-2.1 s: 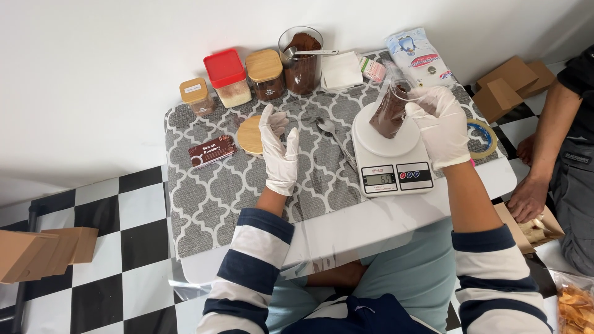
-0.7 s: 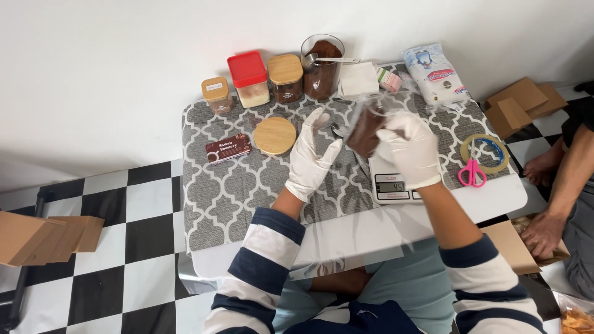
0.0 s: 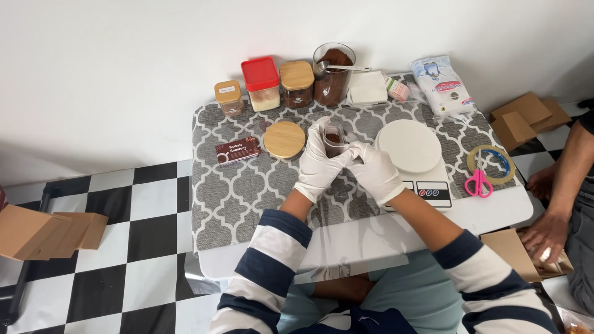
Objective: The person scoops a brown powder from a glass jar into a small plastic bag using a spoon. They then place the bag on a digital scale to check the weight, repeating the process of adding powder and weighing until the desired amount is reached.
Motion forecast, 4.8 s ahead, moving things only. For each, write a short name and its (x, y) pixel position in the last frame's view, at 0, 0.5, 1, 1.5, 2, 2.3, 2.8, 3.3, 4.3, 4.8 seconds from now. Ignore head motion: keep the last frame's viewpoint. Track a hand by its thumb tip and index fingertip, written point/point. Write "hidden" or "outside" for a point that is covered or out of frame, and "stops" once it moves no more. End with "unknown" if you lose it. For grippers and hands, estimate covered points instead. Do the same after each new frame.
long-handled metal scoop spoon: (339, 68) (337, 66) (335, 54) (334, 49) (341, 62) (342, 61) (343, 60) (363, 85) (340, 144) (358, 71)
left hand: (358, 149)/(331, 121) (350, 147)/(324, 127) (351, 142)/(327, 125) (350, 143)/(326, 125) (353, 145)/(327, 125) (352, 144)/(327, 124) (351, 141)/(327, 125) (349, 141)/(322, 123) (347, 138)/(322, 128) (348, 140)/(318, 123)
right hand: (343, 156)/(343, 150) (354, 59)/(366, 53) (362, 27)/(366, 31) (350, 28)/(350, 30) (368, 57)/(366, 56) (372, 60)/(370, 58) (375, 61)/(375, 59) (408, 81)/(406, 78) (352, 166)/(357, 171) (405, 61)/(405, 62)

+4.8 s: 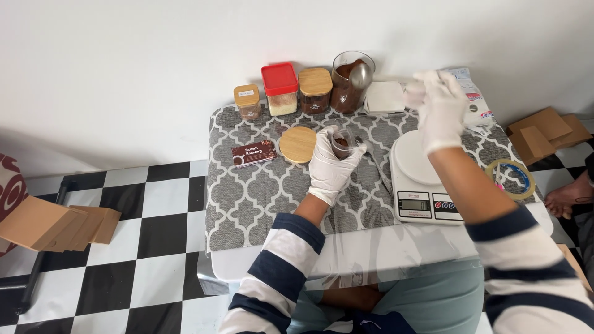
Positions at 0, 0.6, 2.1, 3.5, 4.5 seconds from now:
small clear plastic bag of brown powder: (341, 146) (341, 145) (436, 143) (436, 141) (365, 167)
long-handled metal scoop spoon: (379, 81) (358, 76) stops
left hand: (366, 148)/(336, 131) (363, 147)/(337, 134) (347, 146)/(321, 116) (347, 146)/(322, 117) (357, 150)/(352, 130)
right hand: (426, 73)/(426, 74) (394, 100)/(403, 86) (461, 131)/(466, 128) (458, 140)/(474, 123) (380, 169)/(385, 166)

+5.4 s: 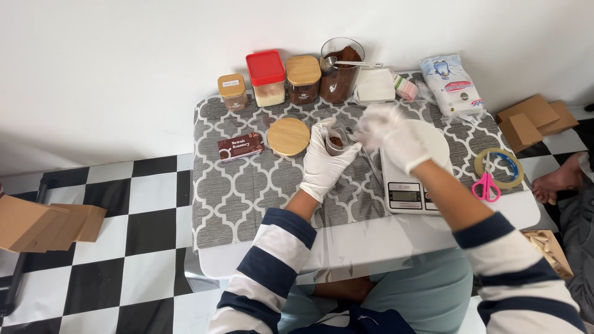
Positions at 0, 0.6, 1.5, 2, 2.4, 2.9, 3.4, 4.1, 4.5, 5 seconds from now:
long-handled metal scoop spoon: (347, 63) (340, 52) (348, 45) (339, 50) (358, 53) (363, 50) (367, 110) (348, 142) (368, 81) (345, 58)
left hand: (361, 147)/(336, 124) (357, 145)/(335, 124) (357, 145)/(337, 123) (357, 144)/(336, 123) (356, 147)/(334, 124) (353, 143)/(333, 124) (350, 137)/(328, 126) (353, 140)/(329, 125) (352, 140)/(327, 124) (349, 137)/(325, 122)
right hand: (363, 124)/(365, 108) (360, 29)/(354, 39) (367, 25)/(367, 33) (351, 34)/(347, 41) (390, 53)/(393, 50) (398, 54)/(396, 51) (413, 101)/(407, 96) (373, 168)/(367, 158) (416, 72)/(407, 71) (358, 43)/(352, 50)

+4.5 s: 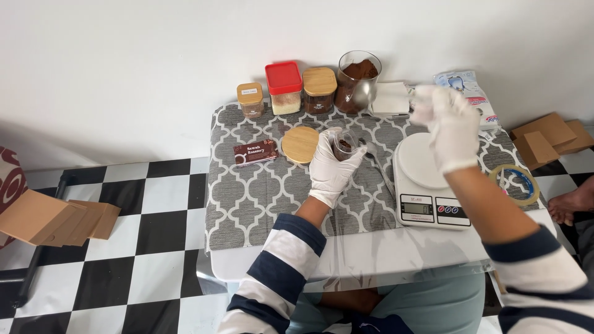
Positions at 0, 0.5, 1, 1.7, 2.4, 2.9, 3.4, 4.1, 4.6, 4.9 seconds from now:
small clear plastic bag of brown powder: (343, 148) (343, 146) (343, 146) (341, 146) (343, 148) (341, 149) (340, 148) (338, 147) (364, 146) (413, 149)
long-handled metal scoop spoon: (384, 94) (361, 71) (369, 62) (390, 64) (362, 144) (355, 150) (376, 105) (363, 77) stops
left hand: (366, 150)/(341, 134) (363, 147)/(340, 132) (363, 148)/(339, 133) (361, 147)/(338, 132) (364, 152)/(340, 137) (364, 150)/(339, 136) (363, 150)/(337, 134) (362, 148)/(337, 134) (390, 151)/(364, 128) (433, 162)/(396, 107)
right hand: (432, 87)/(422, 85) (375, 57)/(368, 64) (402, 58)/(397, 55) (436, 62)/(426, 60) (399, 142)/(387, 139) (377, 172)/(368, 164) (423, 100)/(411, 99) (403, 82)/(424, 74) (374, 153)/(375, 143) (431, 142)/(434, 135)

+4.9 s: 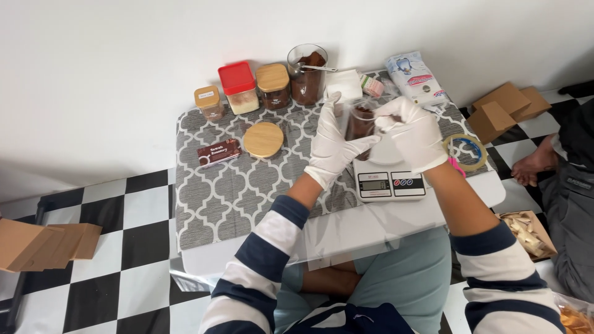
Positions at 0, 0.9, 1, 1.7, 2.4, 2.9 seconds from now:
small clear plastic bag of brown powder: (360, 128) (389, 124) (389, 125) (390, 124) (390, 123) (349, 169)
left hand: (376, 138)/(338, 91) (316, 152)/(298, 129) (315, 153)/(298, 129) (312, 152)/(291, 129) (306, 158)/(290, 137) (311, 196)/(306, 177)
right hand: (377, 120)/(379, 113) (407, 119)/(411, 110) (405, 121)/(411, 105) (409, 123)/(419, 97) (400, 127)/(412, 106) (365, 170)/(373, 166)

